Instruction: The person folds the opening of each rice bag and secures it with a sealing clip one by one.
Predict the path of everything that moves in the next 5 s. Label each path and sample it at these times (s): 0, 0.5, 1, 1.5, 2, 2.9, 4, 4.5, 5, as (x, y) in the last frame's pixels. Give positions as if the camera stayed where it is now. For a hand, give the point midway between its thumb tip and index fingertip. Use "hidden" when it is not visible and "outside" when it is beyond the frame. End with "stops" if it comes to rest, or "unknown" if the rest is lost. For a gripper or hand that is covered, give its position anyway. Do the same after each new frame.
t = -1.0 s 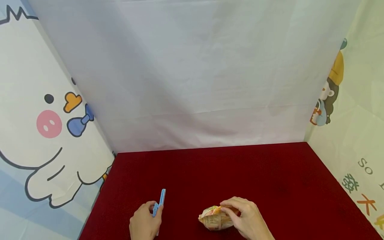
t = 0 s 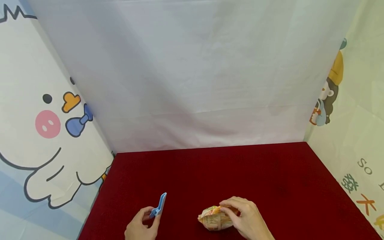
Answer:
blue sealing clip: (159, 207) (157, 209) (158, 210) (158, 210) (160, 210) (163, 209) (166, 207) stops

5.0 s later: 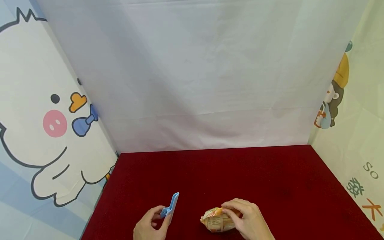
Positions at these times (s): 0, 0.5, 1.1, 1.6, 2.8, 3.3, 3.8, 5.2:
blue sealing clip: (171, 207) (172, 207) (176, 208) (180, 210) (184, 211) (190, 211) (193, 213) (198, 214)
left hand: (167, 204) (169, 205) (171, 205) (174, 207) (179, 207) (185, 207) (189, 208) (196, 209)

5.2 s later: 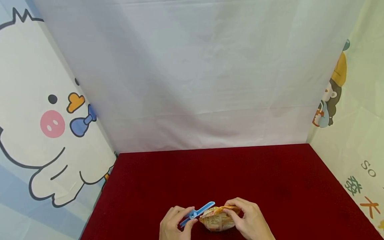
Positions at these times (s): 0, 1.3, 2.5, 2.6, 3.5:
blue sealing clip: (197, 213) (204, 215) (209, 212) (210, 211) (221, 208)
left hand: (195, 209) (200, 209) (203, 207) (203, 207) (213, 204)

